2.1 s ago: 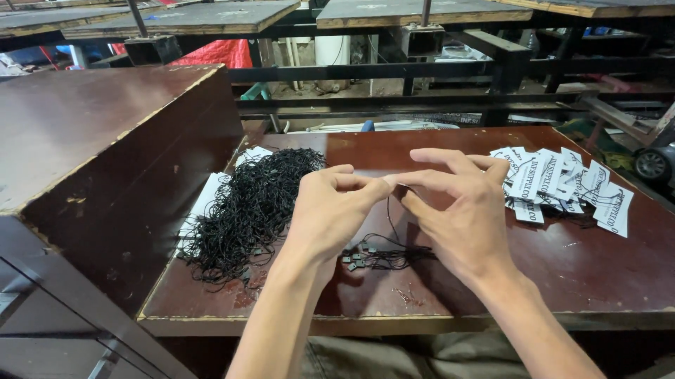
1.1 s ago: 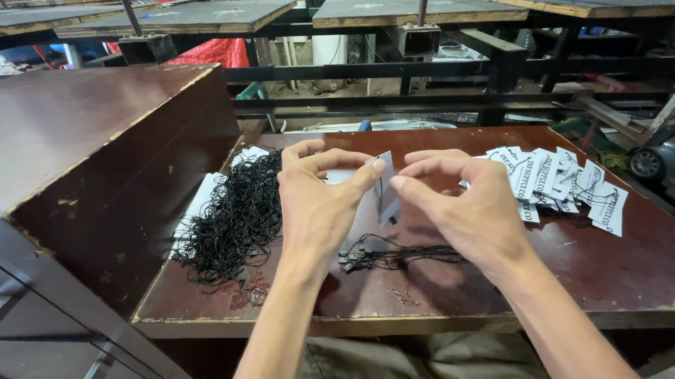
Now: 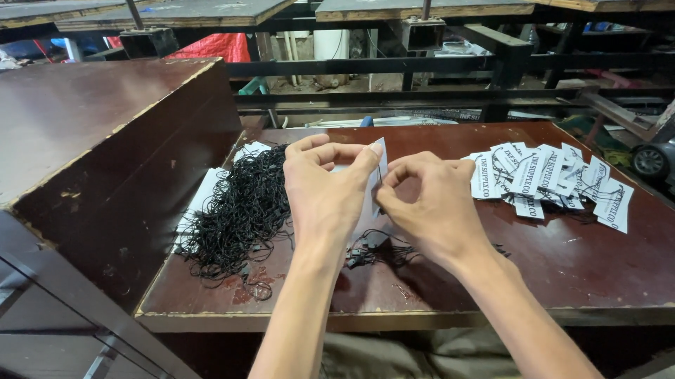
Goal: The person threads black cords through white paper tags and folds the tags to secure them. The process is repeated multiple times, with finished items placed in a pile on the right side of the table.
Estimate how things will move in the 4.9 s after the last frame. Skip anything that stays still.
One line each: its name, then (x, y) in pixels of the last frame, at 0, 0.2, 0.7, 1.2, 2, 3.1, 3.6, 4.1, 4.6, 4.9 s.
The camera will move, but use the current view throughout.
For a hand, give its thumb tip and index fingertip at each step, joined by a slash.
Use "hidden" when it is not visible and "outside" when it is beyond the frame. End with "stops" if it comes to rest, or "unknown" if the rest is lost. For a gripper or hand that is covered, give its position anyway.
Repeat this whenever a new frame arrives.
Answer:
white printed paper tag: (376, 175) (372, 171) (379, 161) (366, 153) (425, 200) (403, 199) (508, 164) (552, 160) stops
black cord with clasp: (380, 177) (379, 177) (382, 166) (367, 153) (421, 194) (401, 193) (510, 162) (551, 160) hidden hidden
left hand: (378, 144)/(372, 153) (370, 145)/(365, 150) (372, 145)/(360, 145) (380, 175)/(364, 177) (401, 207)/(421, 177) (395, 177)/(394, 177) (319, 181)/(308, 181) (326, 186)/(313, 191) (319, 187)/(310, 199) (257, 160)/(260, 174)
right hand: (382, 191)/(383, 199) (380, 197)/(384, 206) (385, 187)/(392, 191) (391, 178)/(389, 172) (410, 177)/(409, 188) (397, 178)/(382, 190) (508, 144)/(509, 149) (563, 145)/(568, 151) (559, 140)/(558, 153) (498, 172)/(490, 185)

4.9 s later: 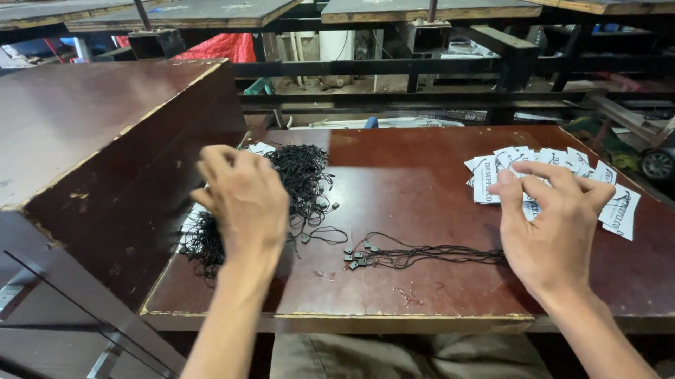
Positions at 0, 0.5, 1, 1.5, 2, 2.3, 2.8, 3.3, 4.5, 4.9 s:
white printed paper tag: hidden hidden hidden hidden (249, 173) (250, 166) (327, 200) (325, 189) (293, 222) (306, 217)
black cord with clasp: hidden hidden hidden hidden hidden hidden hidden (395, 237) (396, 210) (395, 203)
left hand: (261, 161)/(264, 175) (237, 214)/(223, 183) (226, 195)/(231, 197) (207, 189)/(215, 190) (249, 185)/(243, 192) (258, 187)/(233, 162) (331, 221)/(320, 188) (375, 231)/(368, 234) (369, 207)/(369, 209) (392, 209)/(395, 214)
right hand: (502, 176)/(493, 189) (488, 177)/(483, 195) (460, 186)/(457, 201) (461, 188)/(459, 203) (461, 188)/(454, 201) (458, 191)/(460, 204) (438, 211)/(435, 205) (404, 216)/(398, 214) (405, 190)/(406, 199) (399, 195)/(394, 202)

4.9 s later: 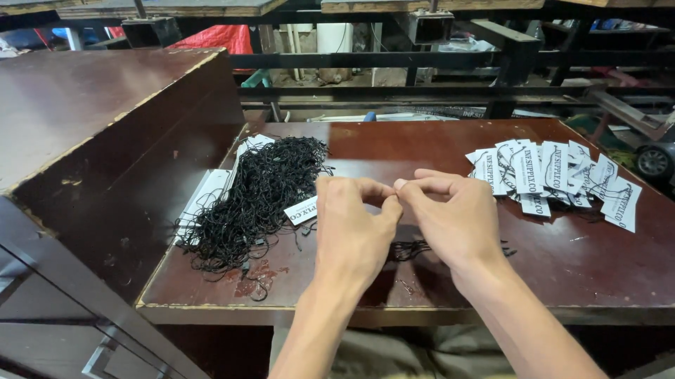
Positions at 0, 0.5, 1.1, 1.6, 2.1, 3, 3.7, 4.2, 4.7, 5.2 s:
white printed paper tag: (306, 210) (302, 212) (301, 212) (301, 212) (332, 196) (334, 201) (353, 184) (378, 194) (383, 201) (384, 200)
black cord with clasp: (398, 195) (406, 194) (397, 200) (403, 192) (393, 182) (404, 202) (395, 204) stops
left hand: (394, 201)/(398, 207) (404, 211)/(401, 188) (396, 191)/(373, 173) (388, 213)/(375, 174) (338, 207)/(335, 179) (333, 213)/(324, 198) (368, 192)/(348, 184) (393, 197)/(381, 191) (392, 203)/(386, 203) (389, 206)/(389, 206)
right hand: (401, 187)/(397, 195) (412, 180)/(410, 189) (388, 186)/(391, 193) (408, 174)/(410, 177) (448, 148)/(477, 179) (428, 186)/(430, 183) (407, 202)/(411, 203) (402, 203)/(407, 202) (401, 204)/(404, 206) (400, 198)/(406, 201)

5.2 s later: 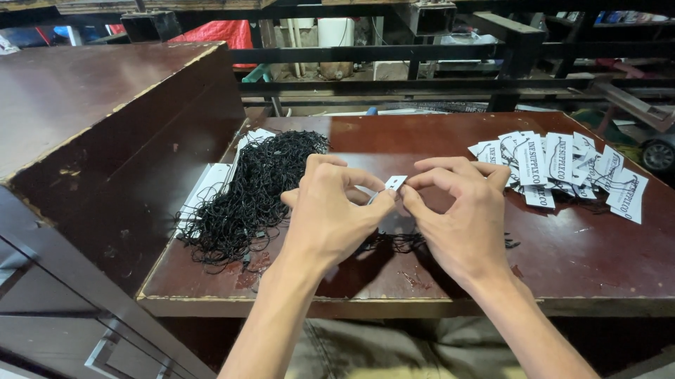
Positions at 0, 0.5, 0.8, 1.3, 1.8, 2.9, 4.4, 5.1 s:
white printed paper tag: (386, 189) (392, 189) (391, 191) (384, 194) (383, 197) (413, 214) (418, 221) (422, 215)
black cord with clasp: (400, 192) (401, 193) (401, 195) (397, 195) (387, 198) (396, 183) (382, 193) (376, 187)
left hand: (391, 195)/(392, 196) (388, 194)/(394, 201) (393, 196)/(398, 191) (385, 197)/(393, 191) (383, 180)/(397, 182) (382, 178)/(387, 184) (365, 201)/(371, 204) (347, 194)/(340, 195)
right hand: (403, 188)/(409, 191) (406, 193)/(408, 193) (403, 198)/(405, 198) (406, 194)/(405, 193) (400, 187)/(401, 186) (401, 173)/(394, 190) (397, 195)/(395, 208) (402, 190)/(400, 201)

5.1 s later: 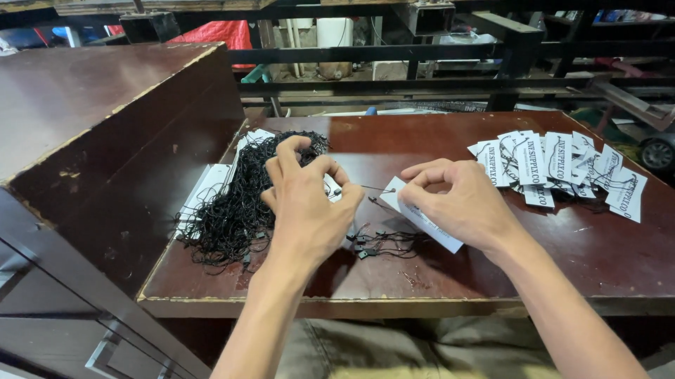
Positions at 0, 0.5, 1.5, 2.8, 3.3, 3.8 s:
white printed paper tag: (421, 216) (441, 214) (450, 205) (418, 187) (406, 162) (415, 153)
black cord with clasp: (374, 188) (366, 186) (368, 208) (390, 159) (402, 158) (412, 154)
left hand: (346, 196)/(339, 197) (311, 192)/(306, 193) (293, 194)/(288, 176) (383, 163)/(384, 169) (397, 189)/(396, 193) (413, 197)/(405, 203)
right hand: (401, 191)/(399, 202) (415, 191)/(421, 210) (430, 185)/(428, 193) (418, 187)/(408, 186) (402, 161)/(401, 164) (402, 150)/(422, 172)

